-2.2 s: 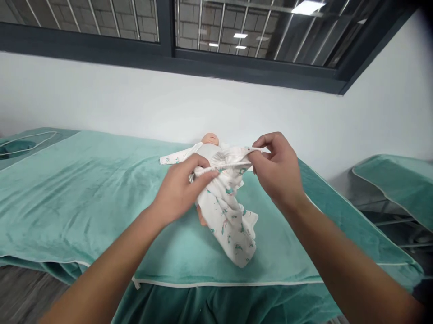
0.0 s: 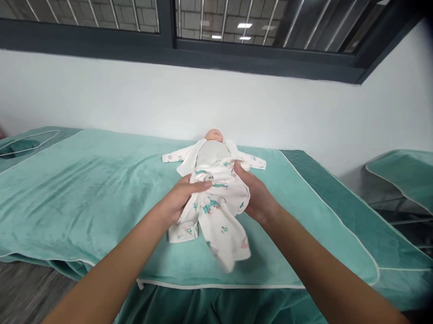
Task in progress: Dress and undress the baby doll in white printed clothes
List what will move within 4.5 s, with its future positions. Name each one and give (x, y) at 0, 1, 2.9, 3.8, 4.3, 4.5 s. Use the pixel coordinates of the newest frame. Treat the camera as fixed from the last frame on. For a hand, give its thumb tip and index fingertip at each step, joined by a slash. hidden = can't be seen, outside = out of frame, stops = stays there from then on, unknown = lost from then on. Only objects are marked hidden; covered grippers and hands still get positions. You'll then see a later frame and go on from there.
white printed baby pants: (214, 203) (221, 233) (227, 194) (212, 178) stops
left hand: (216, 188)/(220, 178) (226, 214)/(226, 214) (236, 175)/(234, 171) (216, 159)/(212, 160) (221, 169)/(219, 166) (216, 163)/(212, 164)
right hand: (234, 161)/(215, 165) (228, 221)/(222, 219) (244, 177)/(240, 175) (216, 168)/(219, 167) (226, 160)/(231, 162) (217, 171)/(219, 167)

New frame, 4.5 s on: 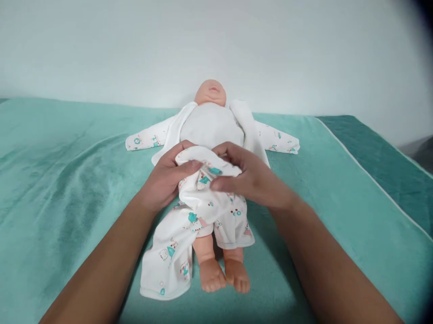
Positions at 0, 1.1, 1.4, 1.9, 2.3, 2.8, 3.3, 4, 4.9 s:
white printed baby pants: (202, 203) (206, 208) (216, 215) (209, 214) (225, 245) (241, 256) (232, 265) (229, 262) (219, 269)
left hand: (207, 161)/(201, 160) (208, 157)/(216, 156) (221, 178)/(223, 172) (211, 171)/(213, 169) (227, 229)/(222, 204) (232, 302)/(218, 277) (197, 310)/(185, 285) (189, 268)/(198, 256) (181, 266)/(168, 248)
right hand: (209, 184)/(216, 169) (214, 182)/(214, 174) (218, 163)/(224, 163) (211, 193)/(204, 181) (220, 196)/(211, 194) (223, 214)/(218, 212) (222, 220)/(217, 221) (217, 214)/(213, 216) (203, 227)/(214, 224)

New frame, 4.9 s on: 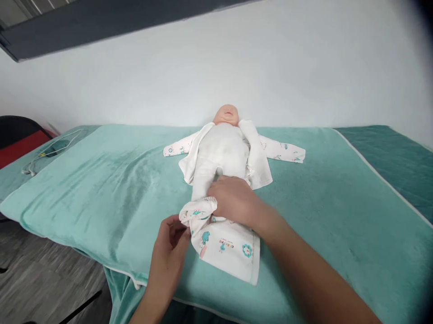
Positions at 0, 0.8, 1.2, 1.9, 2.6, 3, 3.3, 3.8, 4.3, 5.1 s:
white printed baby pants: (218, 236) (218, 228) (213, 229) (218, 227) (215, 222) (215, 225) (215, 223) (211, 212) (212, 199) (215, 197)
left hand: (192, 224)/(185, 218) (194, 211)/(193, 213) (186, 198)/(183, 201) (190, 203)/(188, 194) (194, 172)/(193, 174) (191, 228)/(189, 227) (201, 232)/(203, 228) (192, 206)/(193, 208) (192, 188)/(193, 186) (188, 157)/(188, 155)
right hand: (210, 207)/(218, 207) (215, 199)/(222, 198) (215, 213)/(220, 202) (214, 197)/(218, 195) (215, 198)/(217, 191) (213, 195)/(215, 194) (214, 191)/(213, 190) (216, 187)/(218, 190) (217, 179)/(219, 181) (230, 162)/(230, 162)

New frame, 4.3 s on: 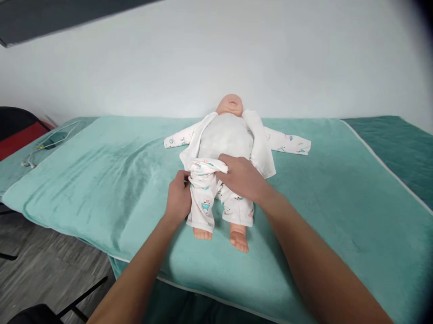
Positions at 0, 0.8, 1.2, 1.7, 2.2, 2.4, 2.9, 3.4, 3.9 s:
white printed baby shirt: (193, 143) (193, 143) (193, 143) (192, 140) (185, 140) (187, 143) (183, 127) stops
left hand: (193, 181)/(194, 178) (189, 149)/(189, 147) (194, 130)/(196, 136) (194, 131)/(192, 139) (184, 133)/(183, 139) (181, 142)/(177, 144) (199, 140)/(199, 145) (204, 181)/(209, 183) (204, 186)/(198, 182)
right hand: (219, 171)/(222, 173) (233, 152)/(234, 153) (266, 136)/(268, 138) (253, 147)/(259, 142) (287, 136)/(294, 139) (296, 147)/(302, 144) (239, 153)/(243, 159) (242, 183)/(235, 171) (242, 173)/(233, 171)

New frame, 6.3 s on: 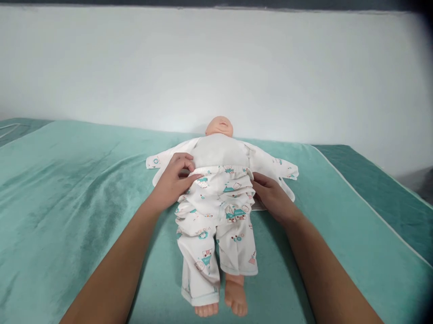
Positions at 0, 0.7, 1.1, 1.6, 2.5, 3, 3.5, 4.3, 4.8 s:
left hand: (201, 174)/(193, 175) (195, 163)/(192, 169) (197, 164)/(203, 170) (196, 164)/(205, 166) (196, 162)/(208, 164) (198, 163)/(211, 167) (199, 160)/(215, 165) (192, 171)/(201, 164) (200, 182)/(205, 165)
right hand: (245, 179)/(245, 186) (243, 173)/(249, 188) (239, 183)/(236, 187) (236, 187)/(228, 176) (237, 183)/(232, 173) (231, 187)/(226, 172) (233, 180)/(225, 170) (242, 175)/(233, 170) (238, 179)/(238, 172)

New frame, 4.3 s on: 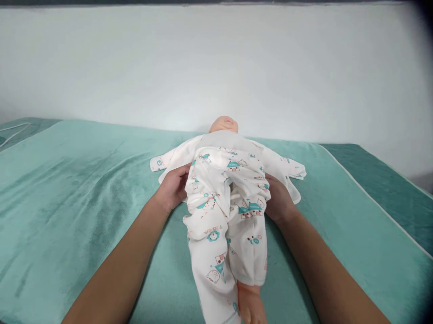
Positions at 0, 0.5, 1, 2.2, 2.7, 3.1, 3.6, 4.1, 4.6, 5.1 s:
white printed baby pants: (226, 214) (227, 214) (226, 215) (222, 221) (220, 221) (222, 212) (220, 209) stops
left hand: (198, 169)/(207, 162) (206, 180)/(211, 163) (207, 173)/(209, 162) (202, 159)/(202, 158) (208, 162)/(202, 163) (206, 145)/(200, 150) (206, 152)/(205, 154) (213, 136)/(209, 140) (214, 139)/(211, 142) (212, 144)/(209, 148)
right hand: (248, 174)/(240, 168) (244, 178)/(244, 170) (248, 173)/(243, 168) (251, 170)/(251, 168) (243, 168)/(252, 170) (239, 149)/(247, 153) (235, 147)/(241, 152) (239, 142)/(246, 149) (238, 142)/(240, 148) (241, 142)/(245, 151)

